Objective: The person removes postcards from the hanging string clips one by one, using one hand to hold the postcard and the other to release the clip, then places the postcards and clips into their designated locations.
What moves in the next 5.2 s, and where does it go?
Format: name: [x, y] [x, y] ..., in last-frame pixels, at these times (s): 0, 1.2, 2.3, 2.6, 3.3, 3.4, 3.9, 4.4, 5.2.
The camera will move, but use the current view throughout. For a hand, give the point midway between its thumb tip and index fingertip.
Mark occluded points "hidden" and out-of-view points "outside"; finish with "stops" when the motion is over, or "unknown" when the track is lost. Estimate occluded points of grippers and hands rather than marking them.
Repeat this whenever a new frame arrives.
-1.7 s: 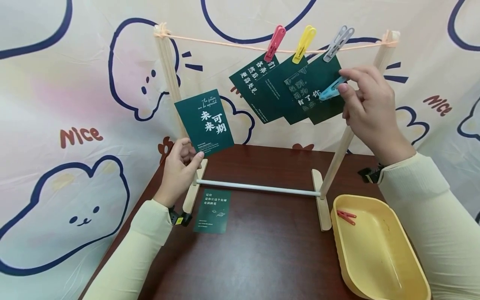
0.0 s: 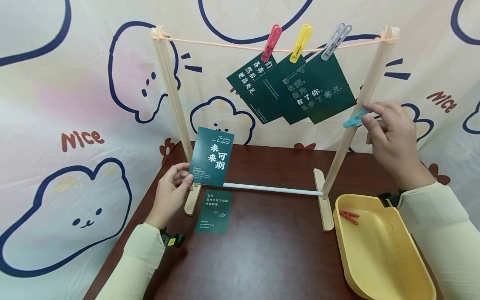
green postcard reading 未来可期: [212, 157] [207, 169] [204, 195] [208, 201] [209, 204] [209, 205] [210, 209] [212, 211] [215, 211]
light blue clothespin: [357, 119] [364, 148] [374, 171] [376, 178] [370, 192] [369, 195] [366, 201] [364, 201] [360, 209]
left hand: [187, 169] [183, 182] [180, 205] [182, 209] [184, 211] [184, 211] [186, 214] [193, 223] [197, 222]
right hand: [358, 111] [367, 138] [376, 165] [378, 173] [371, 183] [369, 185] [363, 191] [359, 196] [355, 205]

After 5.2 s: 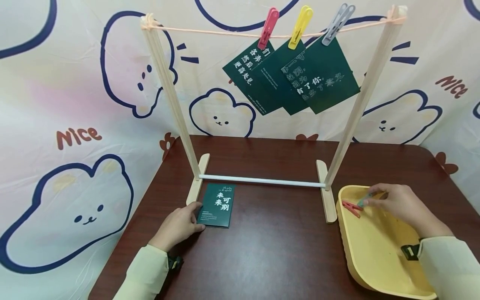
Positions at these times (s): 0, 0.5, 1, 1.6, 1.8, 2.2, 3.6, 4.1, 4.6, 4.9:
left hand: [198, 217] [199, 216] [199, 216] [198, 209] [198, 206] [203, 193] [224, 164] [230, 153] [236, 142] [237, 135]
right hand: [359, 197] [360, 203] [359, 206] [360, 207] [360, 206] [364, 198] [343, 162] [336, 143] [331, 125] [324, 111]

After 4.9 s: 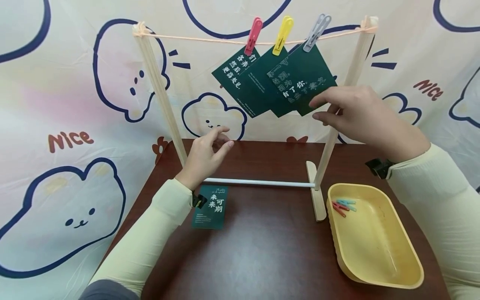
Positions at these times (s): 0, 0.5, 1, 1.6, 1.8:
left hand: [228, 137] [231, 128] [233, 122] [238, 116] [237, 113]
right hand: [308, 113] [295, 94] [284, 77] [264, 42] [259, 34]

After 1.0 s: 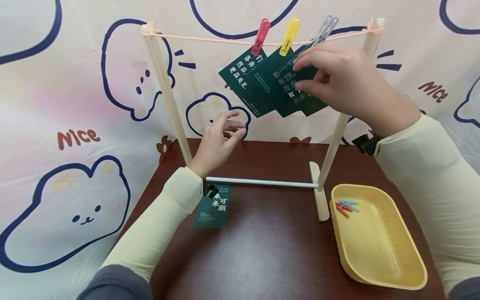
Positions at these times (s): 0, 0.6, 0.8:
left hand: [238, 122] [243, 115] [243, 113]
right hand: [291, 78] [272, 43] [267, 35]

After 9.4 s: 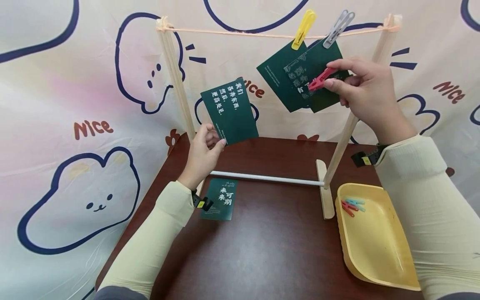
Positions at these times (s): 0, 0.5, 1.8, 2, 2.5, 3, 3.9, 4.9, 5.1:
green postcard reading 我们各奔东西: [229, 112] [227, 125] [223, 144] [223, 145] [220, 153] [217, 160] [214, 174] [223, 199] [222, 200]
pinkish-red clothespin: [323, 78] [329, 87] [332, 106] [332, 108] [335, 115] [337, 120] [342, 130] [354, 149] [356, 153]
left hand: [218, 135] [215, 145] [209, 161] [208, 163] [205, 169] [202, 175] [198, 187] [198, 196] [197, 198]
right hand: [322, 73] [327, 83] [331, 101] [331, 104] [334, 111] [336, 116] [342, 126] [353, 145] [356, 149]

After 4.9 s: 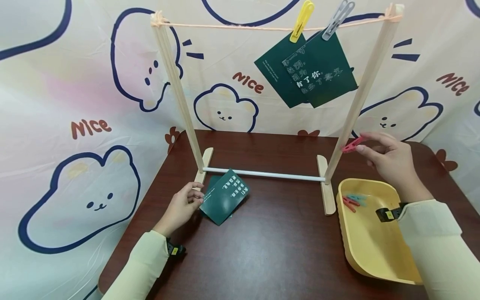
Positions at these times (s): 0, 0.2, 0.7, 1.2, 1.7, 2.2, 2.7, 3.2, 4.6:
pinkish-red clothespin: [355, 144] [357, 148] [359, 163] [361, 176] [366, 185] [369, 192] [373, 197] [370, 202] [371, 204]
left hand: [198, 194] [198, 196] [198, 204] [201, 203] [202, 203] [202, 202] [202, 203] [203, 202] [204, 188]
right hand: [354, 140] [357, 144] [359, 160] [359, 173] [362, 184] [367, 193] [370, 196] [371, 202] [362, 176]

